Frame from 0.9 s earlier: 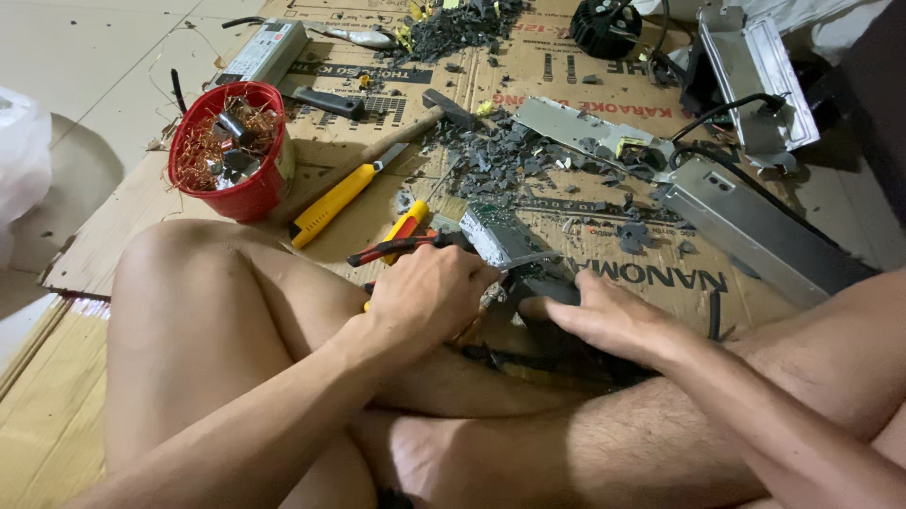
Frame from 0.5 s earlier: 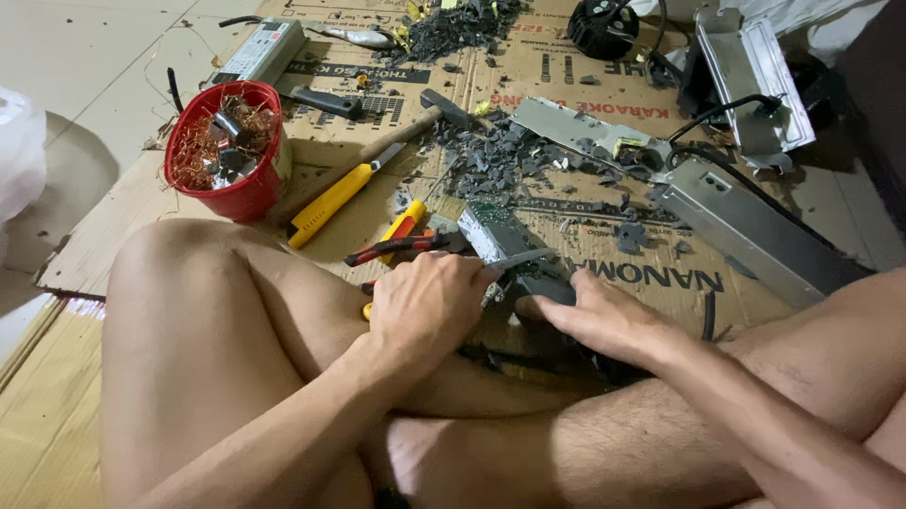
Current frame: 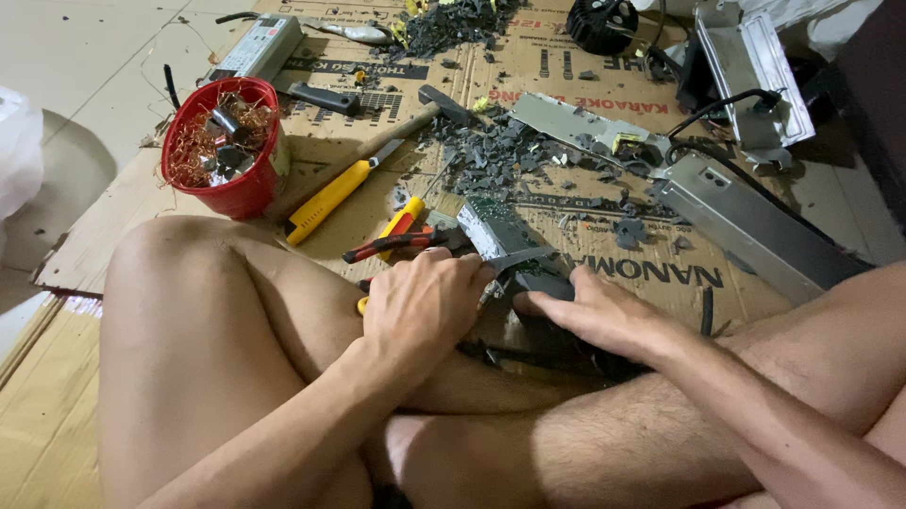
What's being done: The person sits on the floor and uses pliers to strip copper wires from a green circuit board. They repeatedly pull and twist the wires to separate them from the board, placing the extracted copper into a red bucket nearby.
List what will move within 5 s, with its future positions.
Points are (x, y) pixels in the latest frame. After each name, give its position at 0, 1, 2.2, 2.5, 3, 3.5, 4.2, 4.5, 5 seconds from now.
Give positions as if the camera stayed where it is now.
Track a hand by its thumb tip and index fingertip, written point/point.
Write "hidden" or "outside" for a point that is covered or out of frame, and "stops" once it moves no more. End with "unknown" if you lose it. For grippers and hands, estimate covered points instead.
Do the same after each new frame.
circuit board in dark gray potting: (524, 271) (529, 272) (527, 268) (529, 267) (531, 267) (555, 262) stops
yellow-handled knife with a long gray blade: (459, 276) (443, 262) (460, 281) (462, 274) (441, 257) (459, 259) (460, 247) (450, 241) (452, 236)
left hand: (481, 271)/(470, 289) (473, 258)/(463, 270) (483, 274)/(471, 295) (478, 273)/(471, 290) (472, 251)/(466, 263) (478, 260)/(465, 276) (483, 236)/(484, 261) (482, 229)/(477, 258) (487, 221)/(480, 244)
right hand: (537, 293)/(577, 287) (535, 302)/(568, 293) (522, 302)/(573, 288) (532, 304)/(572, 290) (541, 283)/(565, 298) (560, 258)/(565, 285) (556, 251)/(565, 288) stops

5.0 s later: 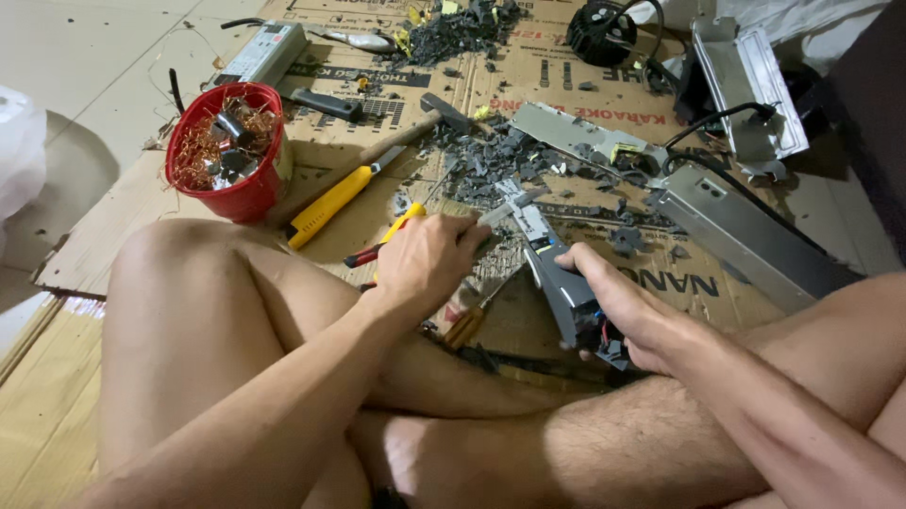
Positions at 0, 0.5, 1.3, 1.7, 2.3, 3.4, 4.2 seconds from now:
circuit board in dark gray potting: (555, 266) (542, 271) (537, 269) (535, 273) (526, 272) (565, 253) (558, 254)
yellow-handled knife with a long gray blade: (447, 242) (421, 219) (461, 264) (484, 279) (490, 282) (426, 226) (428, 221)
left hand: (481, 227)/(475, 250) (458, 206)/(442, 221) (499, 249)/(496, 266) (506, 277)/(505, 274) (503, 272)/(502, 288) (430, 254)/(430, 236) (527, 262)/(543, 264)
right hand: (545, 258)/(553, 296) (551, 271)/(565, 300) (534, 271)/(558, 295) (537, 275)/(571, 296) (528, 283)/(577, 288) (562, 265)/(598, 285) (533, 261)/(583, 283)

